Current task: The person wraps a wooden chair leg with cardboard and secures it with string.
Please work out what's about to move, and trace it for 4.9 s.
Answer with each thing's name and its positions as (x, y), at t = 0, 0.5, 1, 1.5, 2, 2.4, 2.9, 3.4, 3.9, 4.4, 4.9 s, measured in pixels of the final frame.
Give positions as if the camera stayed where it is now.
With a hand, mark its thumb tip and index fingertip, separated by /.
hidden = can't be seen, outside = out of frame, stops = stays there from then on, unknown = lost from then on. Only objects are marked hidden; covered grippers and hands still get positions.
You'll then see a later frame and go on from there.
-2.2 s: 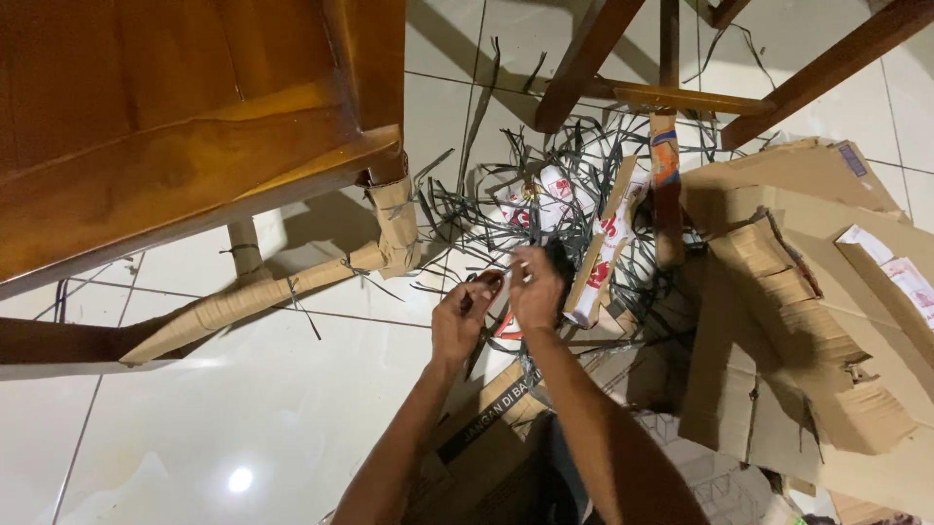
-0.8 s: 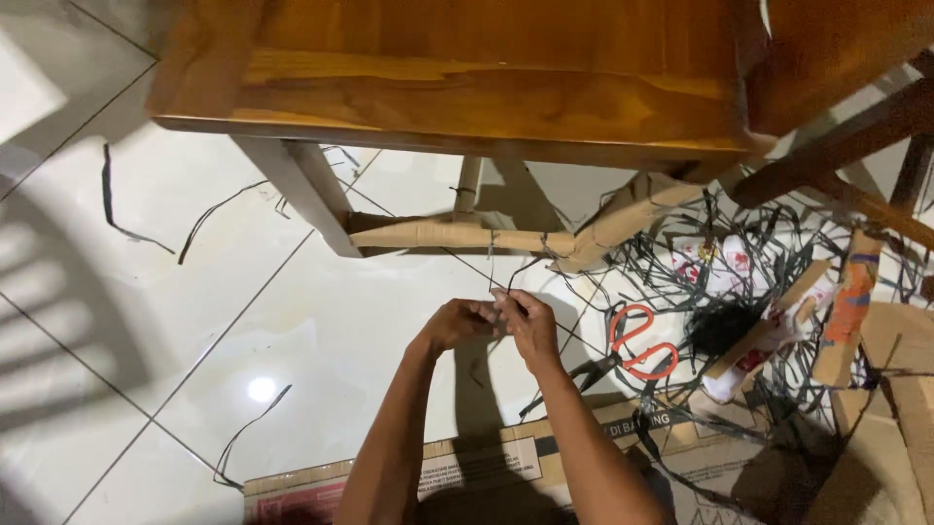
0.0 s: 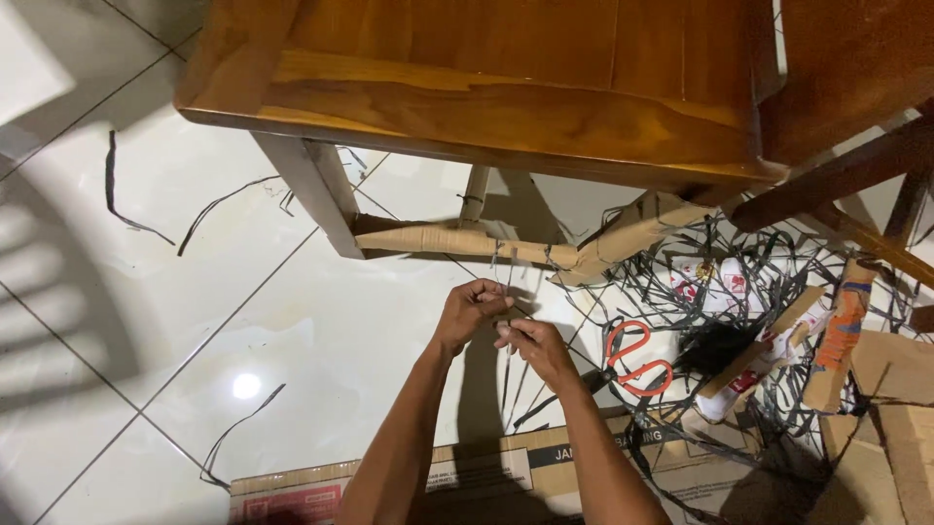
black plastic string: (509, 321) (535, 315) (532, 308) (529, 305) (529, 301) (531, 302) (531, 302) (527, 303) (470, 294) (496, 324) (441, 279)
black plastic string: hidden hidden hidden hidden hidden hidden hidden hidden (551, 316) (560, 334) (509, 335)
left hand: (510, 304)/(507, 295) (536, 321)/(528, 316) (535, 308)/(531, 298) (531, 296)/(529, 293) (528, 296)/(525, 298) (533, 297)/(532, 300) (530, 295)/(529, 298) (527, 296)/(527, 300) (453, 274)/(454, 271) (473, 334)/(474, 336) (407, 262)/(414, 263)
right hand: (504, 330)/(501, 333) (542, 301)/(540, 297) (538, 295)/(540, 296) (534, 305)/(533, 306) (537, 296)/(534, 288) (535, 294)/(537, 295) (541, 294)/(537, 294) (537, 298)/(537, 295) (570, 300)/(572, 307) (596, 293)/(599, 293) (541, 333)/(543, 337)

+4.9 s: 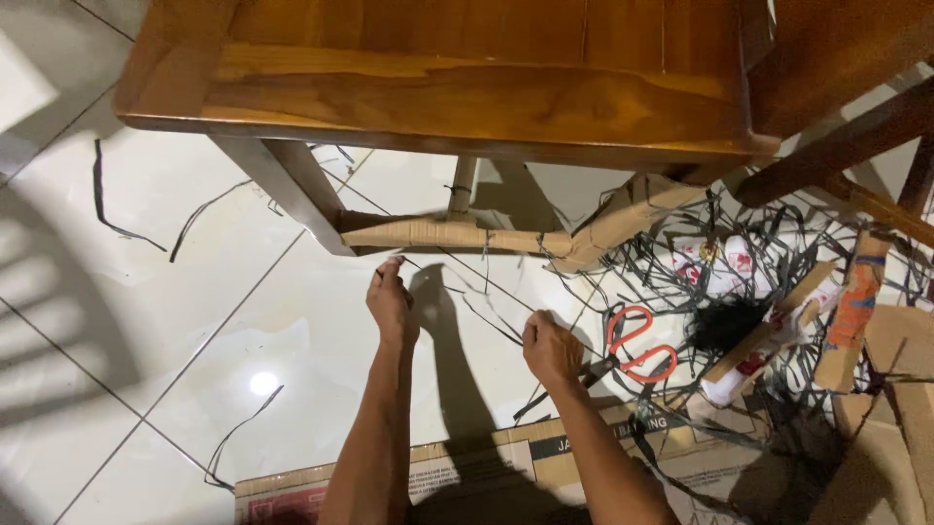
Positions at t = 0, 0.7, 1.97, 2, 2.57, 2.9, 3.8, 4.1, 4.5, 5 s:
black plastic string: (426, 274) (454, 282) (447, 251) (446, 252) (442, 262) (443, 263) (435, 243) stops
black plastic string: (499, 327) (538, 311) stops
left hand: (391, 259)/(398, 260) (423, 278)/(426, 286) (426, 247)/(423, 245) (423, 239)/(423, 240) (423, 201)/(411, 210) (424, 216)/(416, 227) (417, 226)/(414, 253) (423, 214)/(413, 219) (427, 216)/(426, 232) (428, 219)/(429, 237)
right hand: (533, 323)/(535, 327) (477, 308)/(474, 304) (472, 256)/(467, 262) (473, 254)/(468, 258) (460, 285)/(457, 283) (456, 283)/(448, 286) (438, 222)/(439, 229) (442, 228)/(435, 229) (441, 226)/(434, 237) (442, 245)/(434, 249)

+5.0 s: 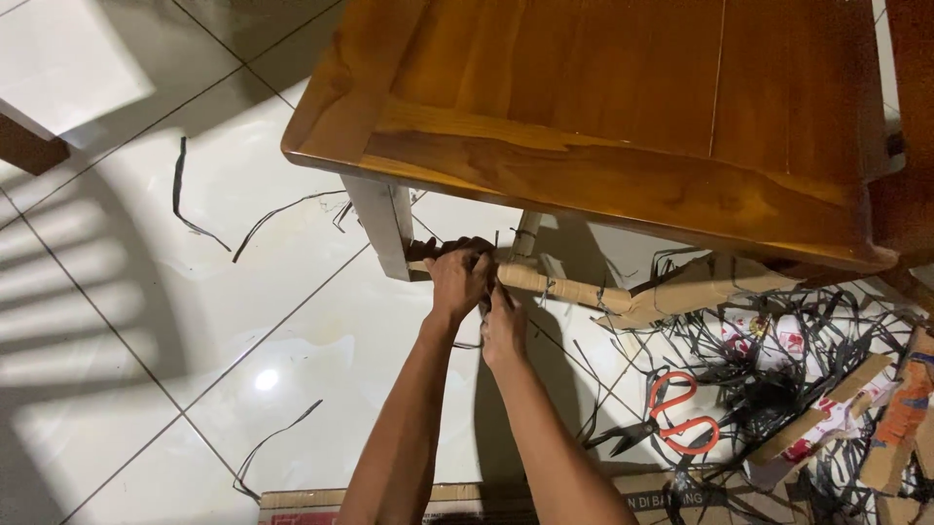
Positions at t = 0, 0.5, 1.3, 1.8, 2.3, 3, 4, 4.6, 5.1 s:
left hand: (485, 255)/(482, 272) (488, 255)/(489, 267) (488, 258)/(483, 260) (488, 255)/(484, 259) (482, 256)/(485, 264) (482, 254)/(488, 260) (487, 246)/(489, 258) (500, 269)/(503, 274) (500, 267)/(498, 276)
right hand: (495, 282)/(485, 285) (510, 269)/(506, 274) (523, 263)/(532, 276) (485, 295)/(487, 289) (484, 310)/(477, 314) (506, 295)/(506, 314) (496, 298)/(493, 293) (498, 290)/(491, 293) (504, 286)/(496, 287)

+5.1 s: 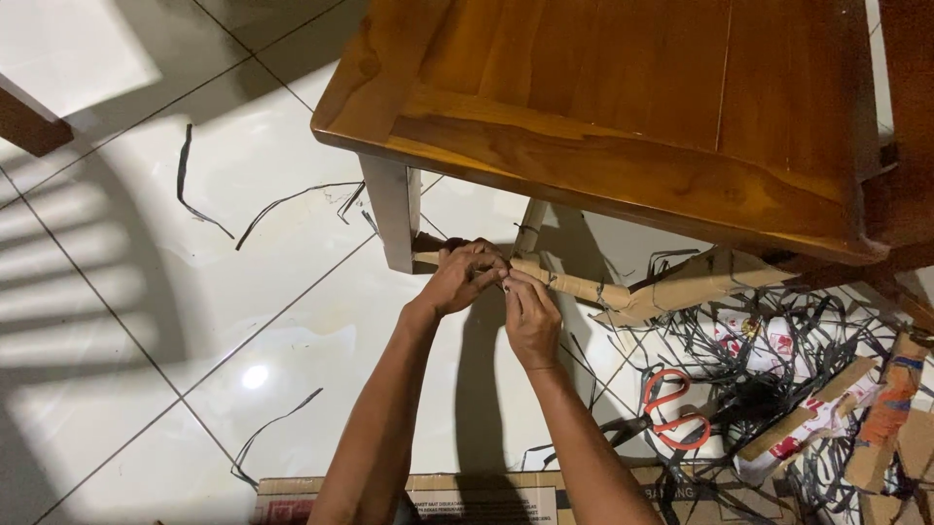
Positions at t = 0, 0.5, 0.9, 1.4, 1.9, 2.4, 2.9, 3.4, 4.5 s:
left hand: (506, 268)/(504, 277) (499, 273)/(502, 268) (499, 270)/(504, 265) (497, 277)/(491, 274) (492, 261)/(492, 267) (498, 251)/(494, 264) (502, 252)/(494, 265) (499, 253)/(489, 265) (496, 257)/(488, 256)
right hand: (509, 286)/(501, 287) (509, 281)/(519, 277) (508, 281)/(502, 283) (509, 278)/(501, 282) (501, 296)/(499, 297) (501, 303)/(501, 286) (504, 301)/(499, 301) (501, 302)/(497, 305) (510, 305)/(502, 293)

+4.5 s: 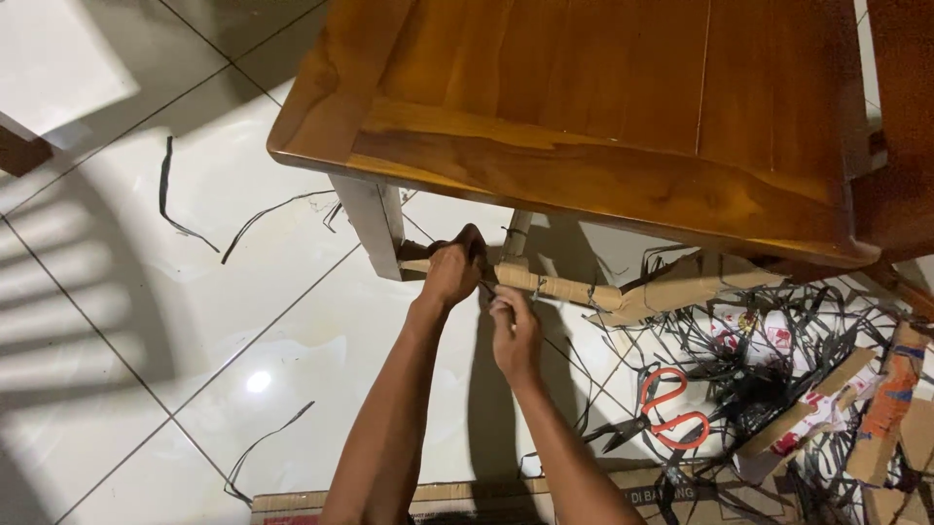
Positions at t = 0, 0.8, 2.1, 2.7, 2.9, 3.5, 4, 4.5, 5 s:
left hand: (485, 259)/(477, 258) (485, 255)/(487, 258) (478, 275)/(475, 264) (482, 268)/(484, 264) (482, 267)/(481, 264) (478, 271)/(476, 267) stops
right hand: (499, 307)/(492, 295) (494, 285)/(489, 278) (487, 288)/(484, 292) (486, 284)/(483, 286) (482, 276)/(480, 278) (489, 268)/(495, 269) (485, 270)/(481, 270) (486, 273)/(483, 271) (489, 276)/(487, 271)

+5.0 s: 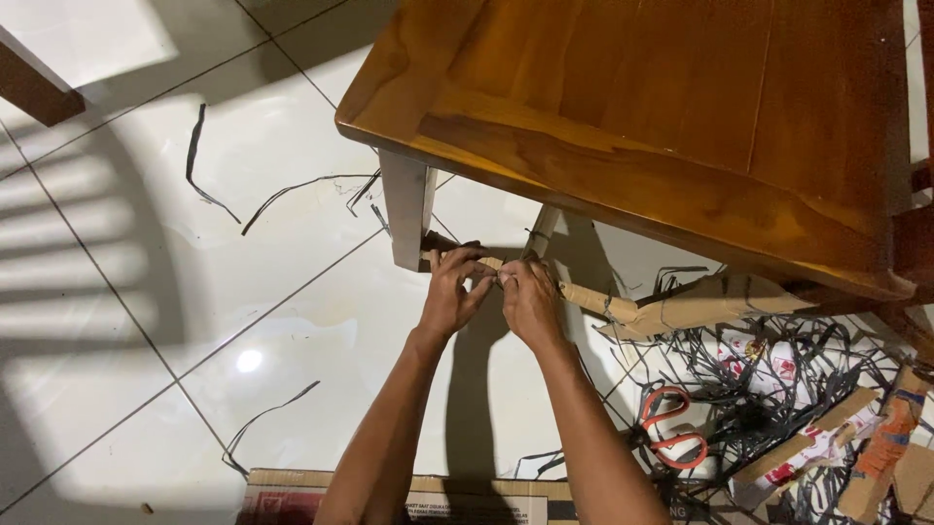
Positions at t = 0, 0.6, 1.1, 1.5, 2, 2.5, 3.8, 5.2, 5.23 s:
black plastic string: (587, 367) (587, 367) (587, 367) (587, 367) (587, 367) (587, 367) (593, 376) (478, 297) (476, 294)
left hand: (492, 278)/(492, 276) (495, 277)/(495, 278) (493, 278)/(493, 278) (494, 278)/(493, 278) (496, 278)/(492, 276) (499, 273)/(495, 271) (572, 377)/(564, 372) (458, 284)/(457, 281) (456, 281)/(455, 278)
right hand: (506, 279)/(504, 273) (504, 277)/(503, 272) (504, 284)/(510, 287) (509, 300)/(510, 306) (503, 302)/(504, 310) (503, 304)/(504, 314) (585, 394)/(585, 401) (515, 306)/(513, 303) (513, 293)/(512, 291)

